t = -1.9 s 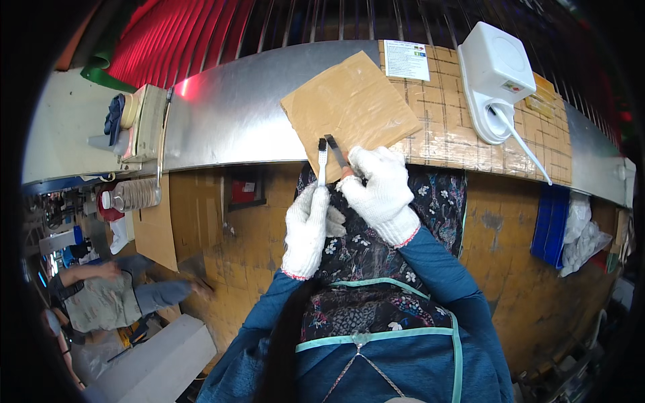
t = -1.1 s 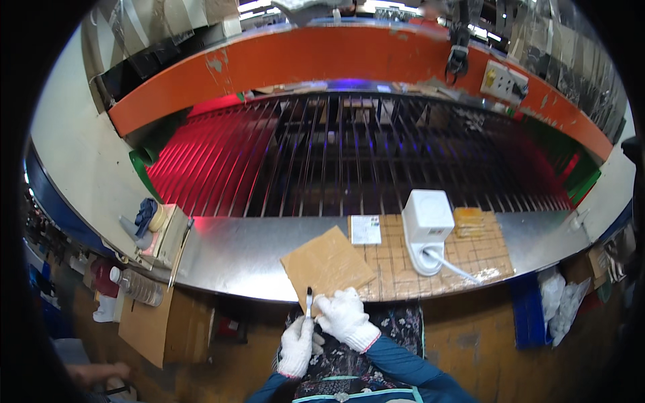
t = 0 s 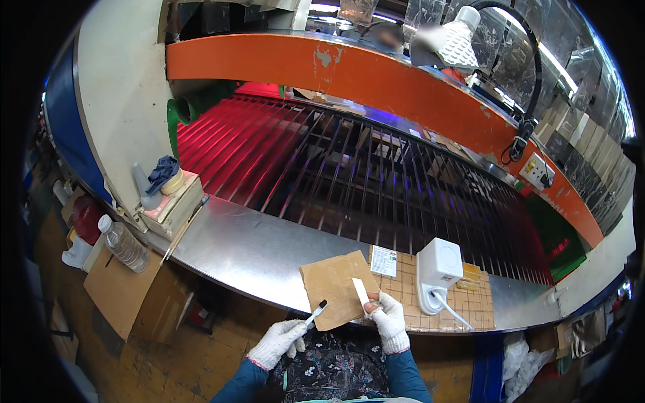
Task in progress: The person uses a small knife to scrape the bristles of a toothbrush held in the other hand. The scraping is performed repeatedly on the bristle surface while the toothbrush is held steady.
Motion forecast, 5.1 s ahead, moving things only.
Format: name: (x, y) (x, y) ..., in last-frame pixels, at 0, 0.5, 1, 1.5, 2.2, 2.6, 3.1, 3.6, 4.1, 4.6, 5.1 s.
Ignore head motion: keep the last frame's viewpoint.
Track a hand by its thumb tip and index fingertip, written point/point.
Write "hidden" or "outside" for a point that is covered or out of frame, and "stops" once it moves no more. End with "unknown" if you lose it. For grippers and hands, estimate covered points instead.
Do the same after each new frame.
white toothbrush with black bristles: (312, 316) (312, 318) (297, 306) (297, 252) (294, 248) (292, 243) (292, 244) (297, 252) (306, 268) (325, 267) (330, 274)
small metal knife blade: (361, 293) (377, 288) (399, 283) (380, 270) (383, 269) (379, 269) (382, 273) (388, 274) (382, 275) (361, 283) (361, 283)
left hand: (304, 326)/(310, 329) (305, 326)/(311, 329) (285, 314)/(295, 323) (289, 257)/(305, 262) (286, 254)/(301, 254) (285, 250)/(299, 250) (285, 251)/(301, 250) (287, 254)/(301, 256) (297, 268)/(311, 277) (312, 269)/(330, 277) (321, 280)/(328, 282)
right hand: (365, 305)/(364, 297) (383, 303)/(380, 294) (410, 297)/(403, 287) (382, 290)/(384, 280) (382, 289)/(384, 283) (381, 289)/(383, 284) (382, 292)/(384, 287) (391, 294)/(393, 287) (387, 293)/(388, 285) (374, 275)/(376, 271) (354, 264)/(351, 246)

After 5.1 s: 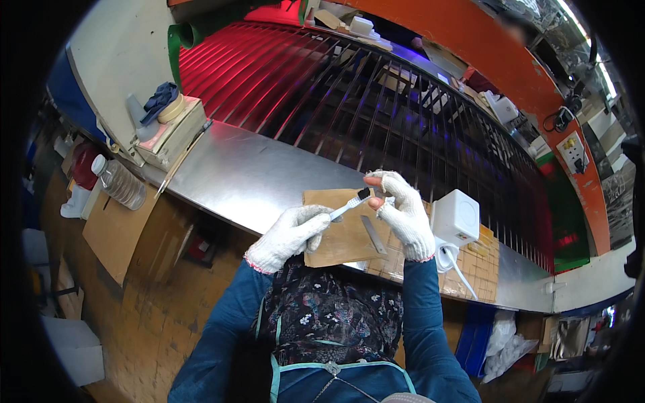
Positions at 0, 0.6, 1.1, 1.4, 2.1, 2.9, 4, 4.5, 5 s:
white toothbrush with black bristles: (339, 212) (334, 230) (339, 241) (341, 247) (339, 257) (323, 236) (328, 259) (331, 278) (331, 274)
left hand: (328, 218)/(335, 221) (322, 237)/(321, 234) (327, 246)/(325, 241) (329, 253)/(329, 251) (325, 261)/(326, 257) (314, 243)/(308, 238) (320, 266)/(317, 261) (323, 284)/(323, 274) (319, 279)/(320, 275)
right hand: (367, 203)/(366, 182) (381, 226)/(383, 221) (368, 250)/(374, 245) (358, 253)/(366, 236) (360, 266)/(363, 245) (377, 284)/(381, 275) (356, 304)/(361, 285) (363, 290)/(368, 281) (359, 282)/(366, 274)

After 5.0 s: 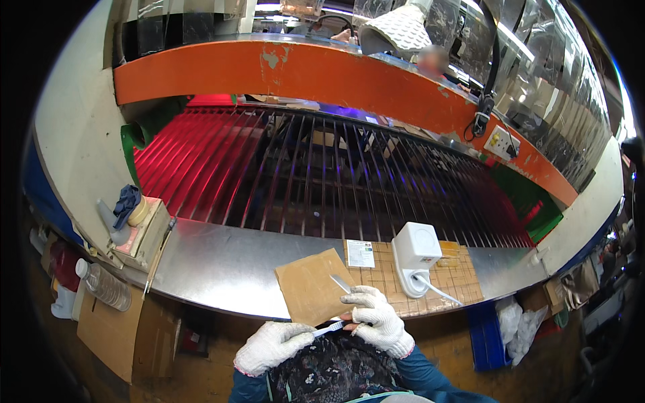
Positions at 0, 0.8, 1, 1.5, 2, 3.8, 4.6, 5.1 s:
white toothbrush with black bristles: (321, 331) (326, 336) (306, 318) (256, 286) (292, 314) (258, 285) (292, 289) (293, 288)
small metal knife blade: (343, 285) (343, 285) (343, 285) (343, 285) (350, 279) (325, 289) (334, 292) (331, 292)
square taped brown cardboard pad: (317, 286) (317, 286) (317, 286) (317, 286) (317, 286) (282, 292) (298, 285) (298, 285)
left hand: (311, 338)/(312, 335) (319, 341)/(318, 338) (300, 325)/(300, 319) (252, 295)/(251, 290) (311, 326)/(295, 324) (253, 291)/(252, 290) (283, 290)/(284, 285) (286, 287)/(286, 281)
right hand: (347, 330)/(351, 322) (349, 338)/(353, 330) (368, 324)/(371, 320) (363, 294)/(369, 288) (350, 293)/(360, 293) (326, 304)/(325, 292) (339, 316)/(341, 320) (327, 321)/(326, 306)

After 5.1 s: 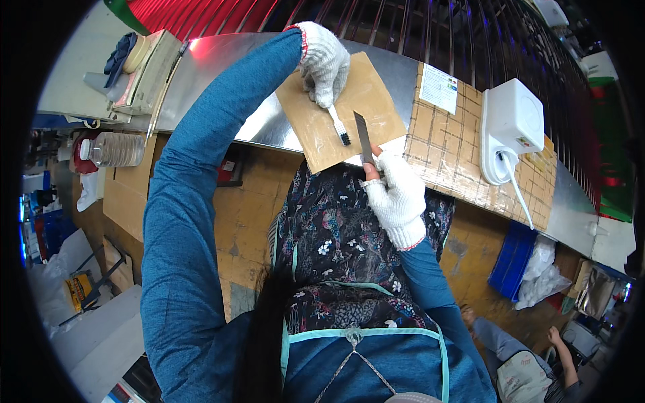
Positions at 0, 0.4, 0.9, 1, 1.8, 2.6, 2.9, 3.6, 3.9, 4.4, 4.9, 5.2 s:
white toothbrush with black bristles: (333, 113) (332, 112) (333, 112) (333, 112) (333, 113) (332, 112) (330, 111) (330, 114) (331, 113) (333, 116) (307, 116) (295, 158)
small metal knife blade: (363, 139) (355, 143) (356, 142) (356, 142) (355, 141) (354, 143) (351, 142) (343, 137) (338, 126) (367, 157) (378, 151) (361, 135)
left hand: (322, 110)/(326, 102) (317, 112)/(325, 101) (319, 111)/(326, 100) (320, 110)/(327, 98) (318, 111)/(325, 100) (318, 110)/(325, 101) (318, 110)/(326, 101) (319, 111)/(326, 101) (318, 114)/(327, 104) (319, 113)/(326, 104) (298, 122)/(294, 122) (285, 165)/(288, 165)
right hand: (367, 169)/(371, 149) (364, 169)/(366, 150) (365, 170)/(364, 150) (366, 170)/(364, 150) (365, 169)/(365, 152) (364, 168)/(363, 150) (364, 174)/(360, 153) (360, 176)/(355, 155) (359, 174)/(351, 155) (375, 182)/(374, 167) (382, 178)/(384, 162) (370, 166)/(371, 146)

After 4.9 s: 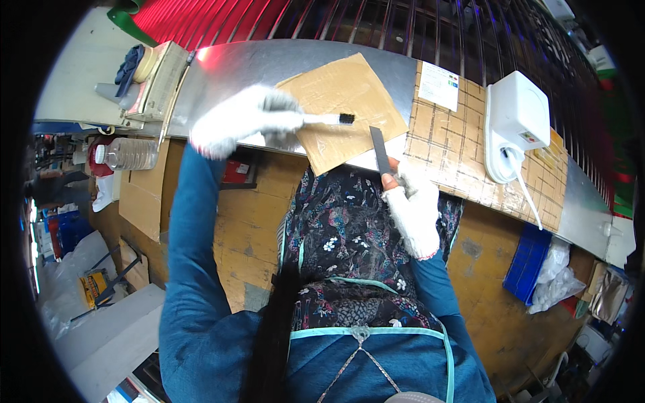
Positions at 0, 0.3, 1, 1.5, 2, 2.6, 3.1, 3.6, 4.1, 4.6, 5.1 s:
white toothbrush with black bristles: (307, 119) (300, 159) (308, 162) (312, 168) (351, 180) (359, 177) (358, 174) (356, 174) (355, 172) (348, 159) (349, 160)
small metal knife blade: (381, 151) (362, 136) (351, 157) (360, 150) (360, 141) (357, 140) (355, 141) (354, 142) (351, 143) (348, 149) (347, 141)
left hand: (298, 125)/(296, 125) (290, 167)/(294, 167) (300, 169)/(306, 169) (306, 177)/(320, 184) (355, 187)/(363, 181) (363, 188)/(365, 182) (364, 188)/(364, 180) (363, 188)/(364, 181) (363, 189)/(363, 181) (358, 191)/(356, 177) (363, 200)/(359, 182)
right hand: (384, 178)/(388, 162) (371, 166)/(372, 147) (362, 179)/(362, 161) (366, 174)/(368, 156) (369, 166)/(371, 148) (364, 165)/(366, 146) (363, 167)/(365, 150) (362, 168)/(364, 155) (361, 170)/(362, 155) (353, 175)/(354, 163) (355, 181)/(354, 165)

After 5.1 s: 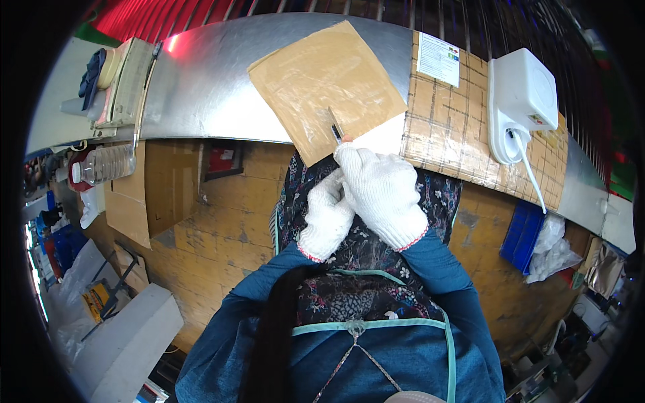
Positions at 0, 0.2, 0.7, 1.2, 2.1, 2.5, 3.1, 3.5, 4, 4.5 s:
white toothbrush with black bristles: (340, 142) (340, 138) (352, 165) (350, 158) (340, 146) (336, 142) (349, 168) (346, 164) (345, 163) (335, 148)
small metal knife blade: (337, 124) (334, 120) (363, 113) (349, 132) (339, 132) (337, 128) (359, 130) (352, 150) (345, 146) (338, 140)
left hand: (358, 186)/(352, 164) (357, 185)/(354, 168) (362, 180)/(363, 170) (357, 181)/(358, 167) (354, 180)/(349, 164) (354, 184)/(351, 166) (359, 182)/(362, 174) (357, 182)/(356, 171) (355, 179)/(353, 167) (352, 188)/(345, 160)
right hand: (349, 167)/(347, 150) (348, 163)/(348, 147) (368, 148)/(368, 129) (361, 166)/(358, 150) (351, 172)/(351, 159) (347, 168)/(350, 157) (374, 158)/(372, 139) (364, 186)/(367, 175) (359, 186)/(359, 170) (348, 180)/(352, 173)

